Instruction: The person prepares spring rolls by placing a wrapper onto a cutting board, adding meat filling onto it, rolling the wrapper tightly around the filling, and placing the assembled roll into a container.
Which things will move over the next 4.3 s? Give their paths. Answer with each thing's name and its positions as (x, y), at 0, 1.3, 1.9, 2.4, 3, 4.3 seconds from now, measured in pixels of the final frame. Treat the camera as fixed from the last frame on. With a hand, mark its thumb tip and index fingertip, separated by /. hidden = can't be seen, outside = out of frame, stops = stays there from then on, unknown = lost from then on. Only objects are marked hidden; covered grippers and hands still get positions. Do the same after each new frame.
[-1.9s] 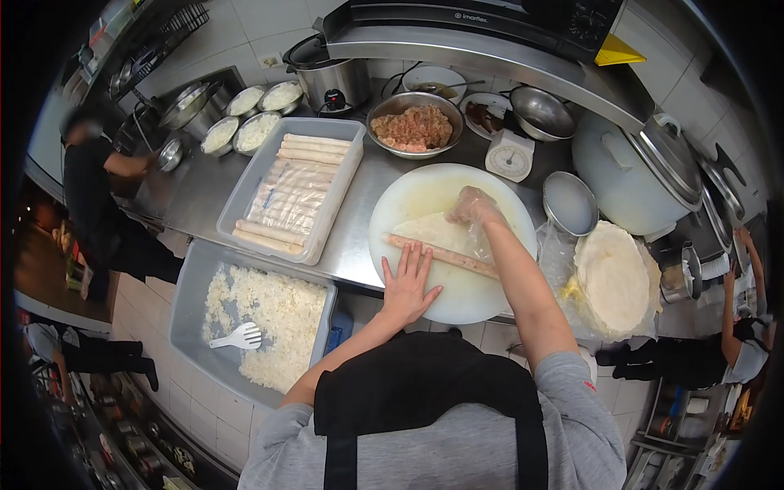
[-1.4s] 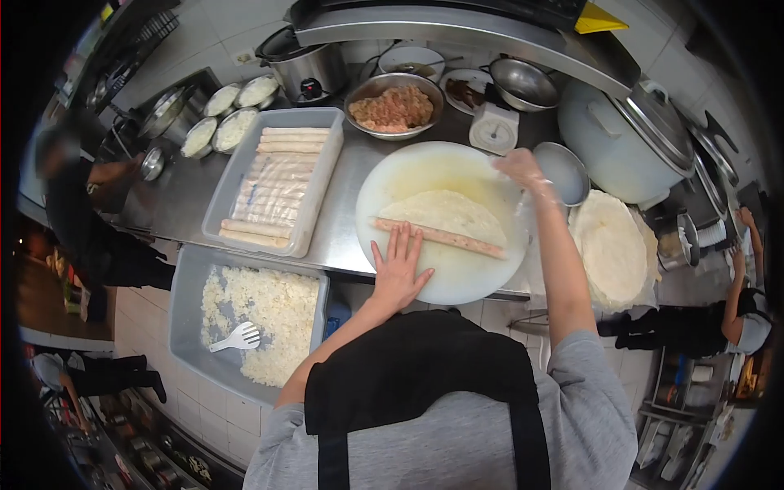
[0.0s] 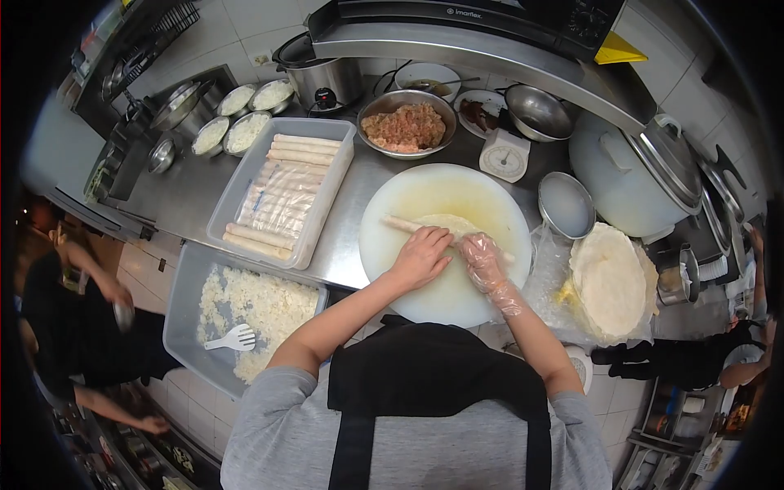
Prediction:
spring roll with meat filling: (450, 239) (453, 213) (447, 235) (455, 210) (486, 205) (493, 228)
left hand: (447, 260)/(450, 236) (438, 217)/(449, 207) (460, 275)/(460, 234) (500, 226)/(499, 204) (514, 201)/(513, 195) (545, 198)/(530, 201)
right hand: (468, 256)/(460, 246) (473, 218)/(469, 213) (505, 221)/(503, 213) (555, 264)/(554, 254) (504, 244)/(498, 215) (564, 201)/(550, 185)

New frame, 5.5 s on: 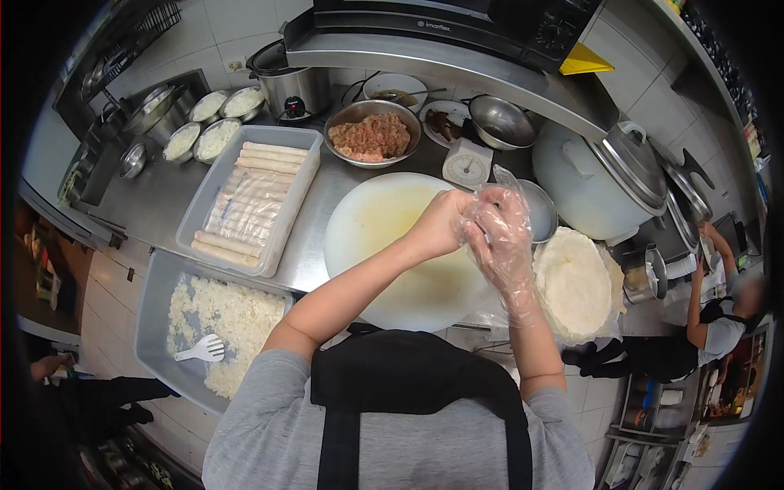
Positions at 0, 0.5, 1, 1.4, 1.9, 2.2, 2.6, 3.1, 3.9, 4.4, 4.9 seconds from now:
spring roll with meat filling: (453, 228) (440, 240) (437, 242) (436, 240) (430, 227) (414, 227) (422, 212) (412, 238) (415, 220) (411, 233) (425, 239)
left hand: (480, 228)/(482, 228) (488, 229)/(484, 229) (487, 229)/(486, 232) (484, 232)/(487, 224) (428, 145)/(437, 166) (368, 144)/(392, 155) (314, 189)/(377, 177) (448, 219)/(443, 218) (443, 210)/(446, 204) (455, 202)/(442, 212) (467, 225)/(466, 221)
right hand: (466, 228)/(469, 207) (485, 231)/(476, 210) (487, 231)/(472, 215) (470, 222)/(468, 207) (443, 244)/(433, 219) (445, 264)/(418, 259) (492, 209)/(480, 203) (435, 179)/(426, 165) (428, 228)/(428, 201) (443, 202)/(438, 189) (445, 233)/(449, 203)

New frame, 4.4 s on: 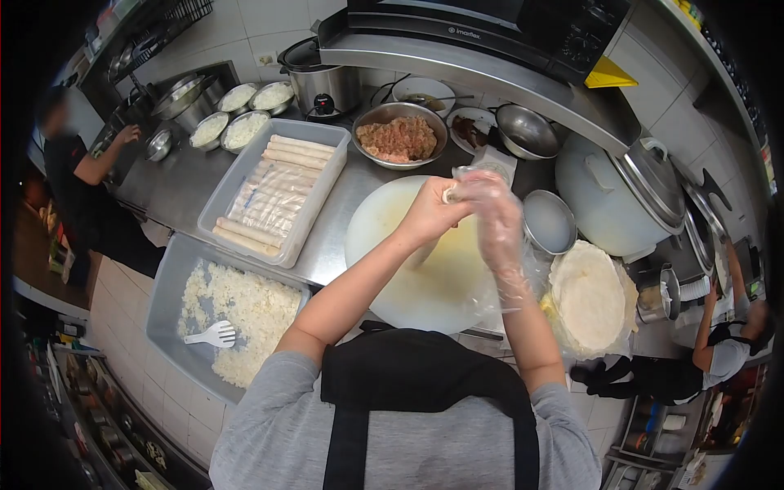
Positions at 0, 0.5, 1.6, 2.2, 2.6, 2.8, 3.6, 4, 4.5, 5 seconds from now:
spring roll with meat filling: (434, 233) (447, 239) (447, 230) (450, 240) (454, 244) (453, 250) (459, 254) (469, 265) (436, 254) (329, 191)
left hand: (478, 206)/(465, 214) (488, 228)/(488, 225) (495, 215)/(500, 210) (496, 228)/(494, 223) (503, 228)/(501, 226) (501, 231)/(500, 230) (502, 224)/(502, 221) (502, 234)/(506, 228) (468, 215)/(471, 209) (298, 130)/(311, 120)
right hand: (467, 205)/(462, 192) (467, 234)/(473, 206) (484, 240)/(484, 206) (490, 221)/(485, 210) (492, 222)/(489, 207) (484, 229)/(479, 214) (497, 232)/(482, 211) (489, 245)/(481, 222) (446, 231)/(442, 207) (331, 169)/(322, 151)

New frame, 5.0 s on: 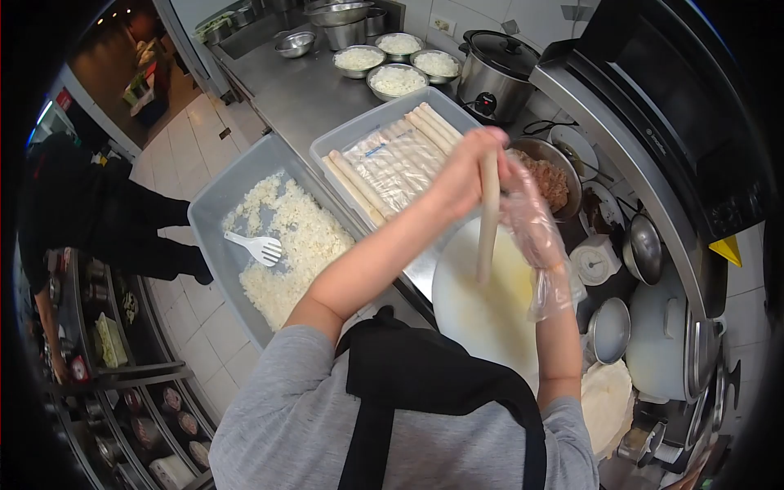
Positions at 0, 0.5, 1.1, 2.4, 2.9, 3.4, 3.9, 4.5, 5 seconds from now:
spring roll with meat filling: (489, 214) (405, 165) (379, 172) (507, 221) (552, 318) (552, 312) (551, 294) (555, 286) (539, 317)
left hand: (498, 141)/(506, 134) (267, 147)/(287, 139) (274, 165)/(290, 158) (515, 243)/(509, 235) (588, 309)/(585, 311) (573, 312)/(577, 312) (602, 270)/(584, 274) (502, 194)/(551, 220) (583, 313)/(571, 315)
right hand: (510, 202)/(500, 171) (375, 142)/(375, 148) (358, 158)/(359, 157) (556, 214)/(542, 201) (587, 334)/(602, 317) (565, 318)/(578, 308) (535, 305)/(536, 283) (587, 328)/(584, 311) (603, 309)/(612, 286)

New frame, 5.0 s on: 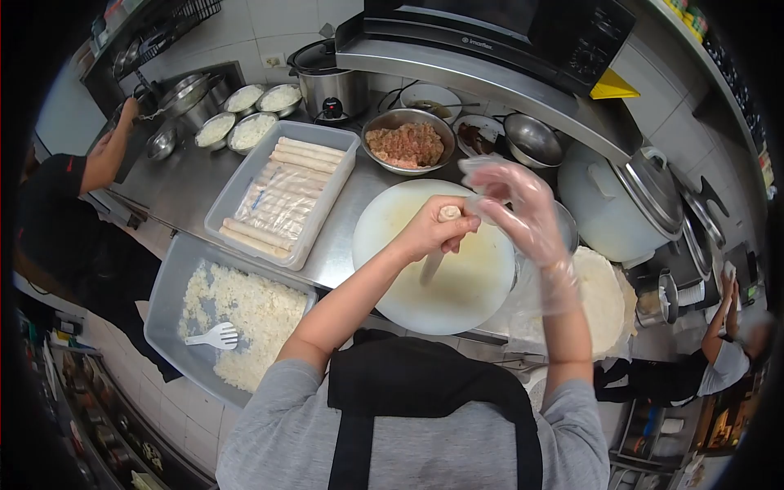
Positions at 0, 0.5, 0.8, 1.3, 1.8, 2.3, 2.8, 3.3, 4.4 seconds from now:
spring roll with meat filling: (439, 250) (448, 225) (442, 227) (443, 235) (438, 240) (425, 245) (422, 251) (422, 246) (415, 224)
left hand: (477, 222)/(469, 230) (471, 226)/(472, 223) (469, 230)/(472, 226) (473, 227)/(476, 225) (479, 225)/(484, 223) (481, 230)/(470, 233) (472, 234)/(474, 226) (461, 214)/(453, 218) (459, 219)/(463, 219)
right hand: (484, 204)/(478, 180) (463, 246)/(462, 221) (455, 234)/(457, 214) (456, 230)/(463, 212) (478, 223)/(462, 217) (506, 218)/(473, 208) (454, 237)/(453, 209) (449, 242)/(431, 234) (439, 221)/(441, 204)

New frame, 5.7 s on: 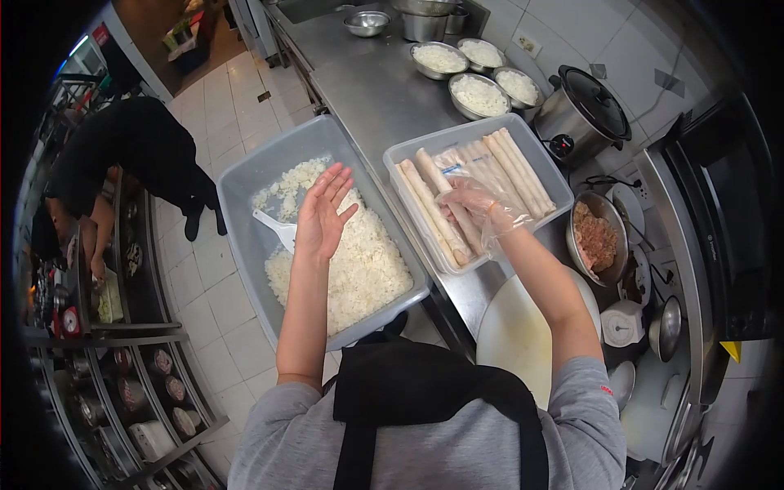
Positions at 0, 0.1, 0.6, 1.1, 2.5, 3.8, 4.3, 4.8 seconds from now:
left hand: (320, 179)/(339, 166) (327, 178)/(343, 165) (435, 177)/(449, 171) (434, 162)/(442, 170) (571, 352)/(584, 345) (554, 487)/(569, 487) unknown
right hand: (440, 199)/(437, 192) (441, 201)/(441, 196) (460, 226)/(466, 225) (458, 232)/(466, 233) (580, 484)/(580, 484) outside outside (578, 468)/(588, 464)

